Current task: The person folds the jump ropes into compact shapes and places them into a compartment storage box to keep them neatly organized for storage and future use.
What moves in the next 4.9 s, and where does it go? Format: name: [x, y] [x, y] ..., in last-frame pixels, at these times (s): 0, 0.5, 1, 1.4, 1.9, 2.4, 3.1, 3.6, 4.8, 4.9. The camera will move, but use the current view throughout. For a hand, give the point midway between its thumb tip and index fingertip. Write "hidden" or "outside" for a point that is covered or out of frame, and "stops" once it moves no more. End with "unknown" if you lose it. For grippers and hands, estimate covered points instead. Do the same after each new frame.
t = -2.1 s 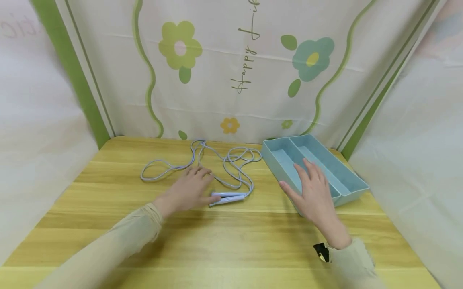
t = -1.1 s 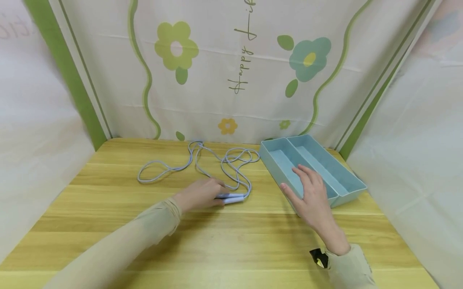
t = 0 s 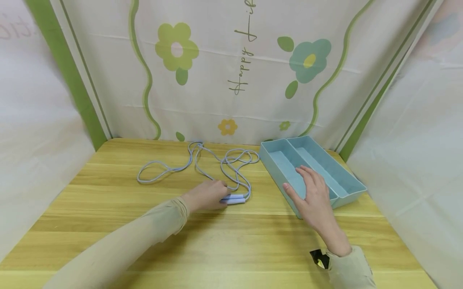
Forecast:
left hand: [225, 204] [224, 204] [226, 202] [232, 201] [230, 189] [227, 190] [226, 193] [225, 191] [220, 186] [219, 185]

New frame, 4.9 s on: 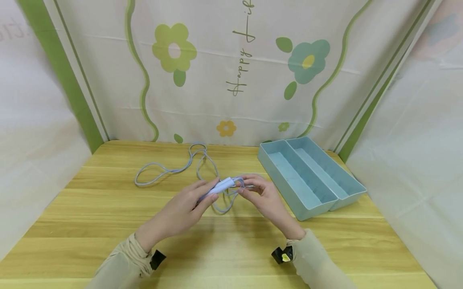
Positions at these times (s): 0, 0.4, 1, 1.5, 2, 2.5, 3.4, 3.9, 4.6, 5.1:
light blue jump rope: [221, 186] [219, 183] [216, 176] [216, 175] [224, 177] [228, 178] [231, 182] [231, 184] [229, 184] [226, 178]
left hand: [218, 188] [216, 185] [209, 179] [210, 179] [221, 181] [226, 179] [233, 182] [232, 185] [231, 186] [229, 179]
right hand: [238, 191] [241, 191] [247, 193] [249, 191] [252, 185] [253, 183] [254, 178] stops

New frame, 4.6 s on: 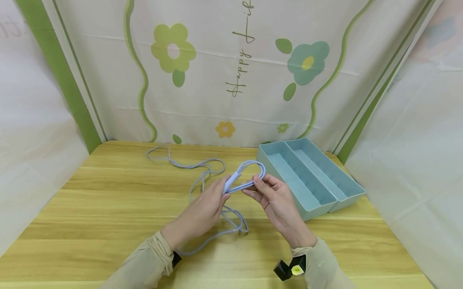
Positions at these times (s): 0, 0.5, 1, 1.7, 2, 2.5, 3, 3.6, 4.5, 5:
light blue jump rope: [229, 185] [225, 180] [226, 175] [215, 174] [212, 178] [213, 182] [217, 187] [228, 195] [239, 207] [241, 203]
left hand: [230, 187] [229, 180] [232, 173] [219, 163] [212, 162] [215, 164] [216, 169] [225, 190] [237, 209] [236, 202]
right hand: [253, 179] [251, 180] [225, 192] [229, 202] [233, 204] [240, 212] [241, 206] [247, 202] [246, 202] [251, 196]

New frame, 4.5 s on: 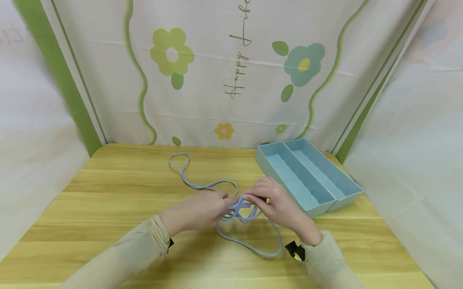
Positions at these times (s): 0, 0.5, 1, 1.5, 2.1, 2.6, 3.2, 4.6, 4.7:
light blue jump rope: [237, 206] [239, 203] [243, 207] [245, 209] [241, 199] [234, 184] [232, 184] [232, 193] [234, 196]
left hand: [235, 208] [234, 202] [240, 205] [245, 202] [238, 189] [229, 175] [231, 178] [224, 187] [227, 192]
right hand: [244, 201] [248, 196] [250, 193] [255, 196] [253, 196] [240, 208] [237, 207] [245, 207] [246, 204]

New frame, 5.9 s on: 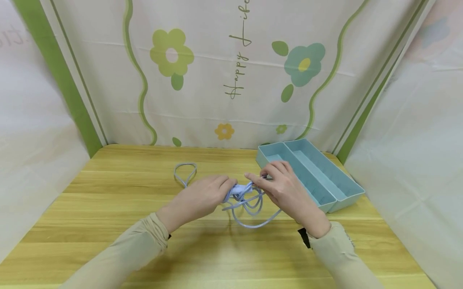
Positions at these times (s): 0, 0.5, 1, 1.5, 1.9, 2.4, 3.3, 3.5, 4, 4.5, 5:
light blue jump rope: [239, 196] [234, 192] [242, 202] [244, 202] [240, 196] [234, 186] [231, 180] [231, 182] [235, 186] [236, 197] [239, 204]
left hand: [229, 187] [224, 186] [234, 196] [237, 197] [230, 193] [230, 180] [222, 169] [225, 173] [226, 181] [225, 195] [228, 198]
right hand: [251, 183] [252, 179] [247, 186] [247, 187] [254, 182] [247, 187] [236, 200] [238, 202] [238, 207] [245, 210] [247, 201]

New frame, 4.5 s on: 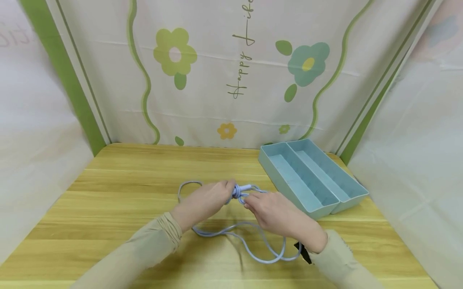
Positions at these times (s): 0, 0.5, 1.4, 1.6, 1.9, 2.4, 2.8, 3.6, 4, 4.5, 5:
light blue jump rope: [239, 197] [242, 204] [240, 203] [240, 204] [240, 207] [242, 213] [242, 213] [244, 212] [243, 209] [243, 203] [243, 199]
left hand: [227, 195] [230, 198] [240, 194] [242, 207] [237, 211] [237, 221] [239, 220] [242, 214] [240, 209] [243, 199] [243, 198]
right hand: [248, 210] [249, 201] [249, 199] [248, 200] [248, 202] [250, 200] [250, 200] [248, 195] stops

